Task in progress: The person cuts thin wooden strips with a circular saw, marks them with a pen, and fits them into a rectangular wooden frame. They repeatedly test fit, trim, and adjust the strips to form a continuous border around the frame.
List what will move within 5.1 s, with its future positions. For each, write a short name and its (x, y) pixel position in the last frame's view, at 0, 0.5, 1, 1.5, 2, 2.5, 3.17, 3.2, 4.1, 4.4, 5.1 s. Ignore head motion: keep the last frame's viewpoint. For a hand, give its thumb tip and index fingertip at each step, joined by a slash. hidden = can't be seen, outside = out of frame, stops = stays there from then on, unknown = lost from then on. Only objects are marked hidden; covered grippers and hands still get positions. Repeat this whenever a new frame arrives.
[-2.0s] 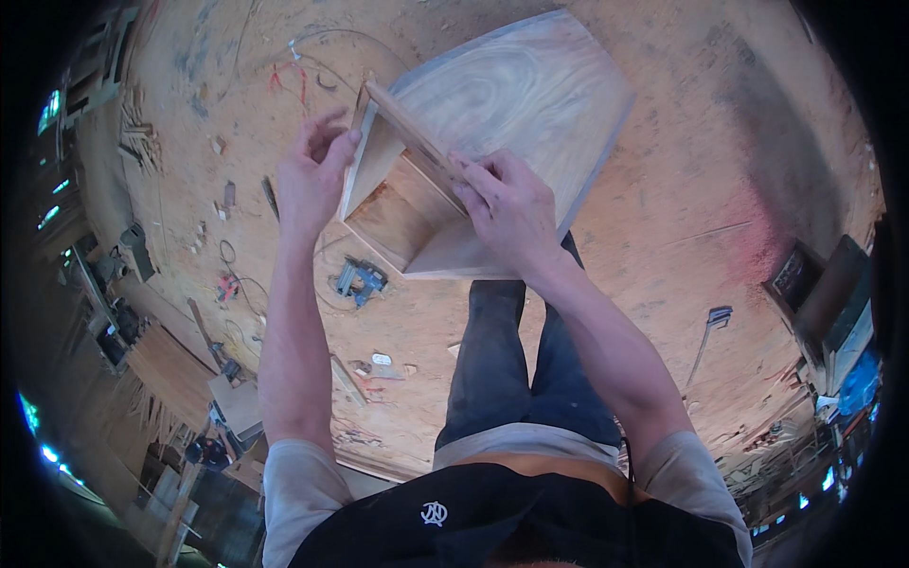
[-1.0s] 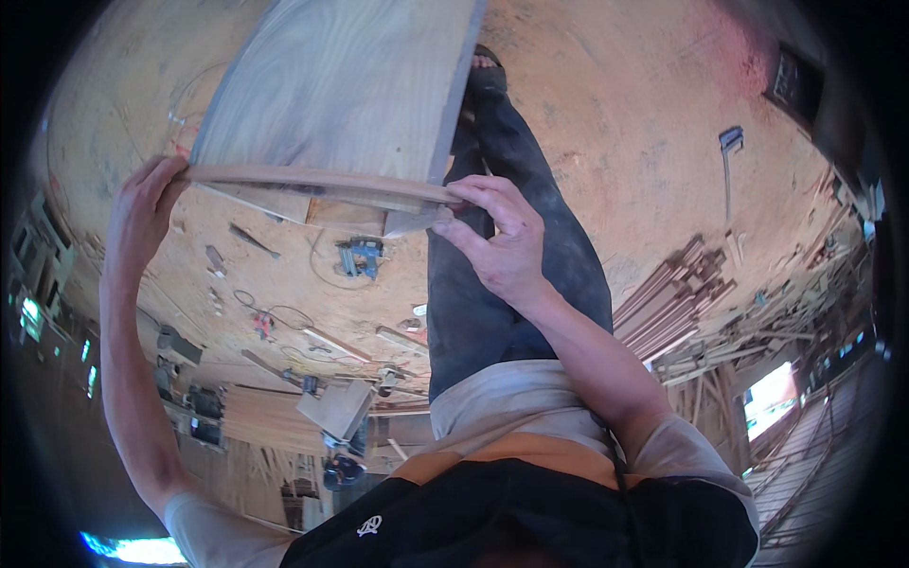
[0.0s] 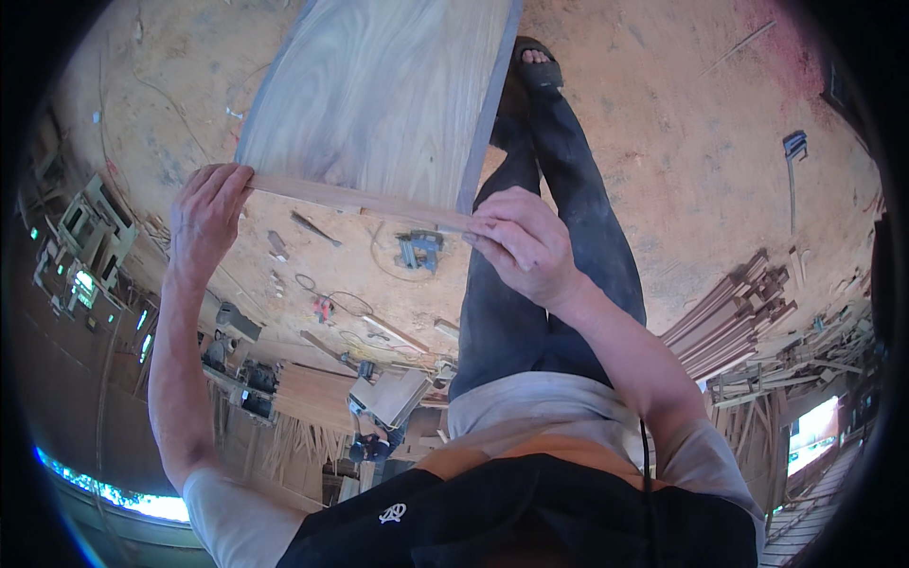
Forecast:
thin wooden molding strip: (362, 202) (356, 211) (332, 231) (332, 221) (327, 235) (306, 196) (292, 166) (292, 167) (300, 173) (295, 194) (280, 222)
left hand: (245, 187)/(246, 165) (224, 193)/(231, 166) (216, 206)/(217, 180) (240, 212)/(247, 181) (272, 206)/(279, 179) (278, 210)/(283, 178) (236, 171)/(238, 155) (235, 170)/(238, 154) (241, 170)/(238, 159) (232, 197)/(218, 163) (225, 210)/(213, 215)
right hand: (473, 238)/(484, 229) (450, 247)/(466, 232) (436, 261)/(452, 250) (432, 261)/(453, 247) (486, 219)/(504, 183) (351, 233)/(319, 200) (380, 192)/(347, 179) (380, 191)/(347, 177) (376, 187)/(353, 170) (356, 206)/(332, 192) (342, 232)/(323, 223)

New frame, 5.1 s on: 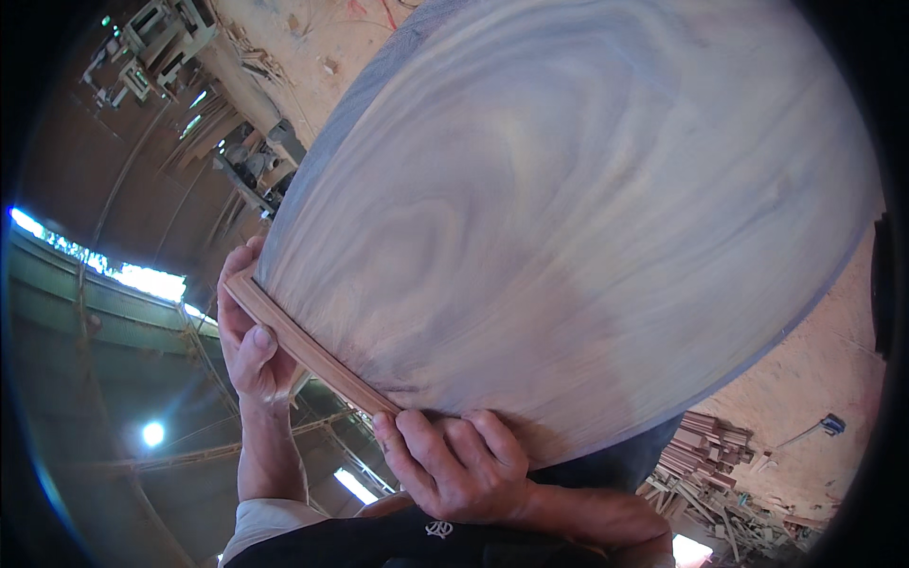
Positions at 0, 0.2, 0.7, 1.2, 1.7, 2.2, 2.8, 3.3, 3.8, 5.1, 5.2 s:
thin wooden molding strip: (341, 378) (340, 380) (367, 341) outside outside outside outside hidden hidden hidden hidden
left hand: (264, 330)/(249, 242) (268, 332)/(247, 246) (272, 283)/(250, 211) outside outside outside outside unknown
right hand: (410, 438)/(394, 416) (414, 443)/(389, 412) (399, 408)/(395, 402) outside outside outside outside unknown

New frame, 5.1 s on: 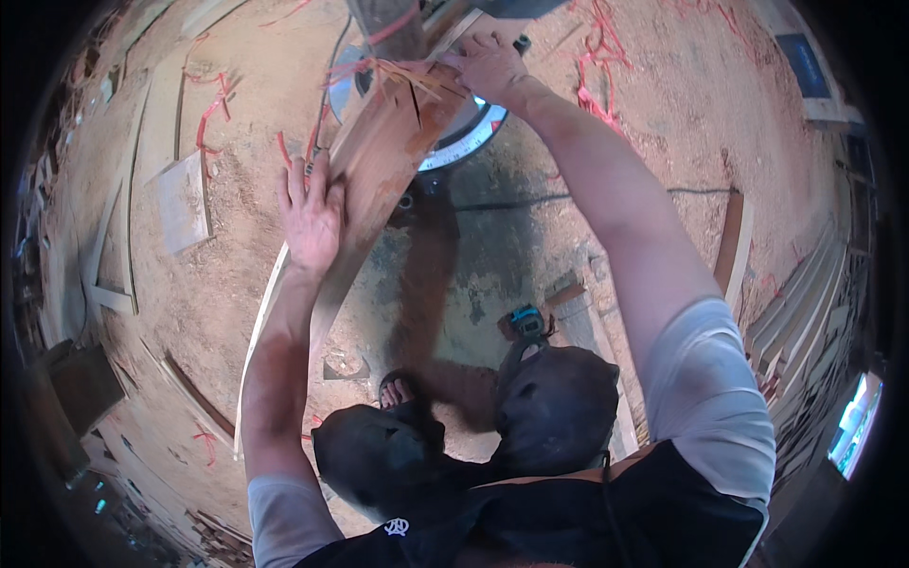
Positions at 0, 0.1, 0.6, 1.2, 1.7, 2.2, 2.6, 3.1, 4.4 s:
thin wooden molding strip: (375, 94) (385, 99) (370, 107) (372, 115) stops
miter saw with blue handle: (391, 28) (391, 28) (391, 28) (511, 32) (461, 64) (498, 38) (483, 53) (468, 64) (409, 84)
left hand: (341, 192)/(336, 180) (347, 176)/(345, 162) (352, 166)/(347, 161) (358, 169)/(353, 168) (361, 172)/(359, 170) (360, 169)/(357, 168) (356, 170)/(355, 166) (357, 171)/(357, 164) (360, 167)/(361, 162)
right hand: (467, 77)/(450, 58) (474, 84)/(453, 66) (523, 151)/(504, 140) outside (505, 62)/(550, 37) outside outside (508, 3)/(538, 4) (489, 59)/(530, 50)

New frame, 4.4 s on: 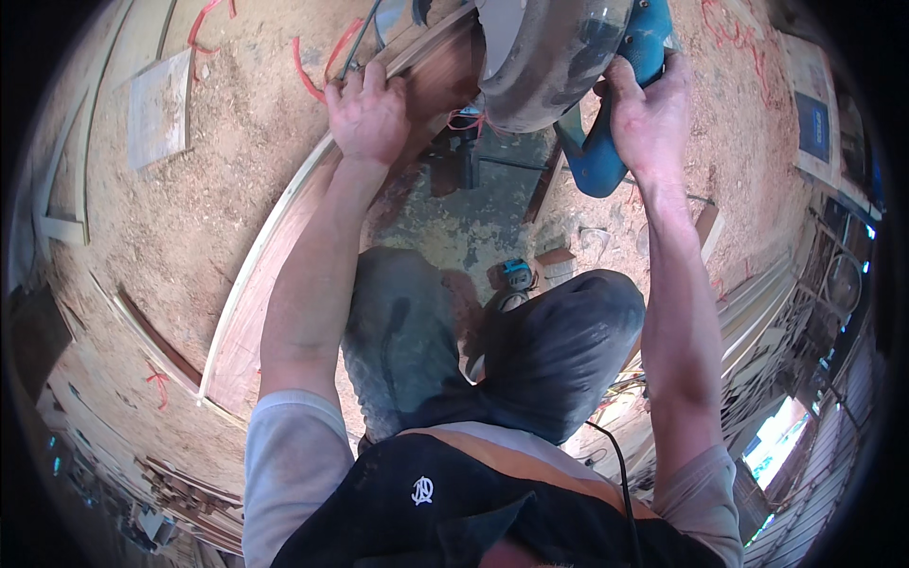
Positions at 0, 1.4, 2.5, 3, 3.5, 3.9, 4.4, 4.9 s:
left hand: (393, 94)/(394, 88) outside unknown

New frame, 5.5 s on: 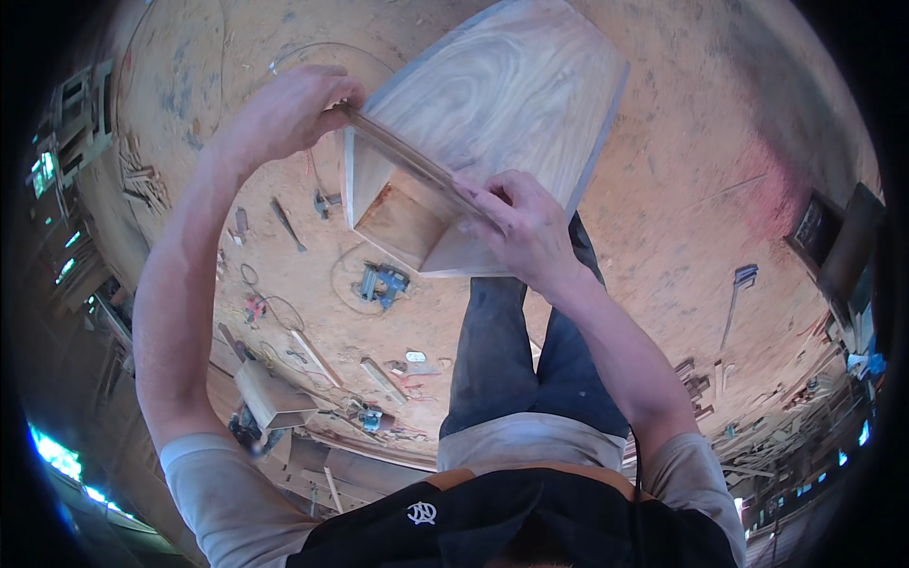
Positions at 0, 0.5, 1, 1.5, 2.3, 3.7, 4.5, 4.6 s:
thin wooden molding strip: (422, 166) (462, 199) (475, 213) (464, 214) (441, 174) (461, 211) (437, 223) (437, 223)
left hand: (342, 114)/(350, 100) (365, 137)/(377, 121) (386, 162)/(402, 146) (375, 160)/(388, 143) (367, 162)/(360, 122) (354, 141)/(375, 127) (329, 150)/(357, 130) (329, 150)/(358, 130)
right hand: (478, 223)/(463, 185) (534, 268)/(542, 250) (531, 276)/(544, 258) (519, 278)/(532, 261) (523, 261)/(523, 236) (514, 280)/(537, 262) (508, 291)/(525, 280) (508, 294)/(524, 280)

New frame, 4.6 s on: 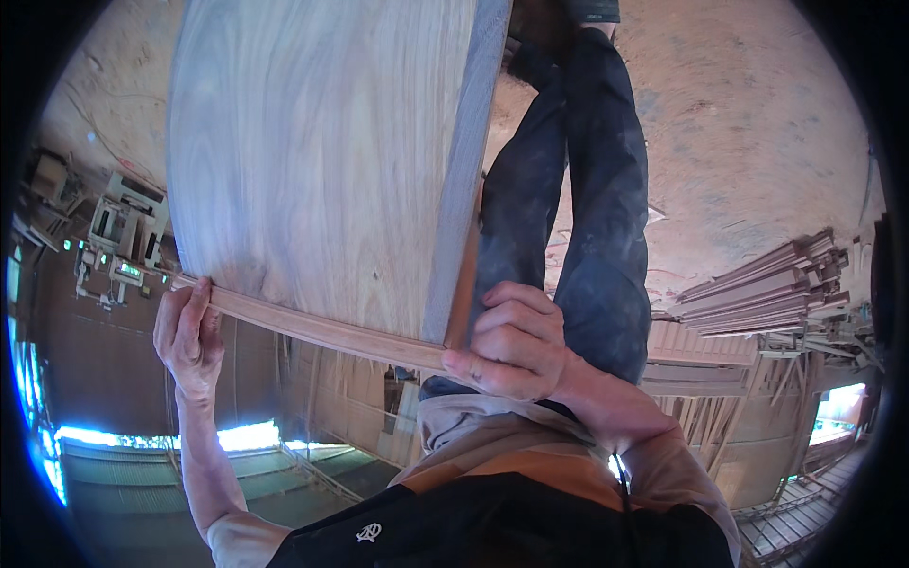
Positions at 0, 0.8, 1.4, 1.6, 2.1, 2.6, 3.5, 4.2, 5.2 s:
thin wooden molding strip: (315, 328) (328, 282) (300, 281) (284, 279) (263, 263) (266, 266) (249, 261) (250, 253) (247, 261)
left hand: (213, 295)/(206, 275) (232, 291)/(228, 268) (233, 255)/(228, 256) (229, 259)/(219, 251) (212, 247)/(203, 232) (215, 245)/(208, 229) (200, 239)/(193, 212) (214, 237)/(199, 199) (177, 251)/(186, 201)

